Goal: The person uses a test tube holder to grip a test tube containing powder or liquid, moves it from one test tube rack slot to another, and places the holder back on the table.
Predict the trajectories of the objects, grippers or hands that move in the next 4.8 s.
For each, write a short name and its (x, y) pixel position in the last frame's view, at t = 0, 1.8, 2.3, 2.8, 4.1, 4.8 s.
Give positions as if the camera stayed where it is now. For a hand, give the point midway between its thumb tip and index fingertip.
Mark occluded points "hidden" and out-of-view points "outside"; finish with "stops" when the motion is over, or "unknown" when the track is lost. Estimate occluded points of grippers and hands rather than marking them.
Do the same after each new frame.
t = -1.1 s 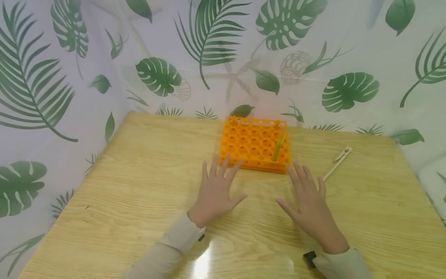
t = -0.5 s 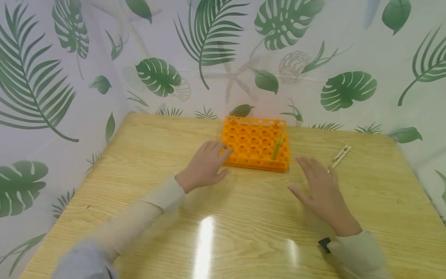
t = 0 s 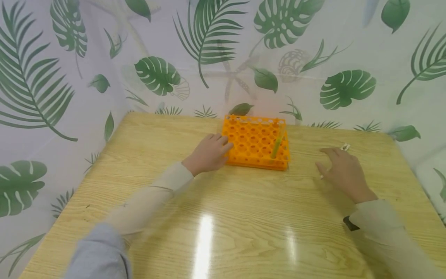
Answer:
wooden test tube holder: (337, 160) (339, 160) (343, 160) (345, 149) (342, 117) (319, 116)
right hand: (318, 156) (335, 159) (339, 159) (341, 151) (345, 129) (325, 129)

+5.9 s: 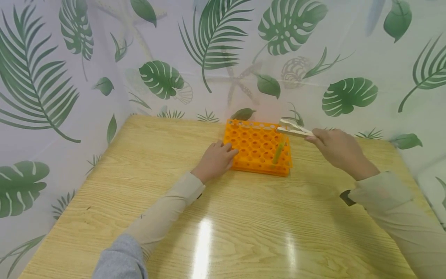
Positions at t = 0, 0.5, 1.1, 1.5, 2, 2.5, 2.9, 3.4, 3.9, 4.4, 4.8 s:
wooden test tube holder: (302, 131) (300, 135) (297, 141) (295, 146) (292, 150) (290, 154) stops
right hand: (313, 142) (310, 145) (308, 149) (306, 153) (303, 156) (300, 161) stops

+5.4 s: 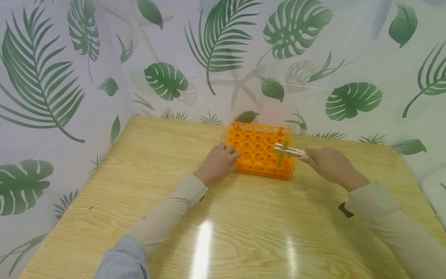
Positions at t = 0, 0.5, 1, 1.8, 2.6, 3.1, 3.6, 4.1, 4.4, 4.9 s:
wooden test tube holder: (295, 152) (295, 144) (288, 134) (279, 122) (273, 118) (270, 119) (269, 121) (267, 125) (267, 127) (266, 129)
test tube with yellow contents: (284, 146) (284, 136) (277, 126) (268, 114) (262, 111) (260, 112) (259, 114) (257, 117) stops
right hand: (306, 159) (306, 152) (300, 141) (290, 128) (283, 124) (280, 124) (279, 126) (277, 130) (276, 131) (275, 134)

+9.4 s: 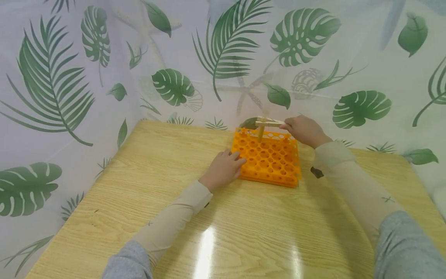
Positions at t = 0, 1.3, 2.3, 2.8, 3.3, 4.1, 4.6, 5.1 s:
wooden test tube holder: (275, 122) (276, 114) (277, 111) (279, 112) (282, 116) (303, 130) (327, 144) (339, 166)
right hand: (287, 131) (286, 122) (289, 120) (290, 122) (290, 121) (308, 134) (331, 148) (339, 166)

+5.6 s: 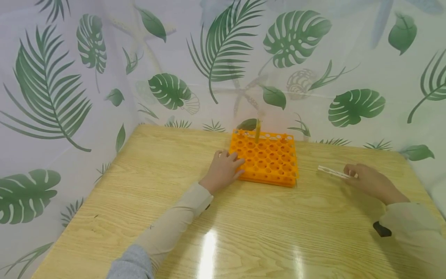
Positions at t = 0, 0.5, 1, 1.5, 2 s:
right hand: (339, 175) (342, 179) (343, 182) stops

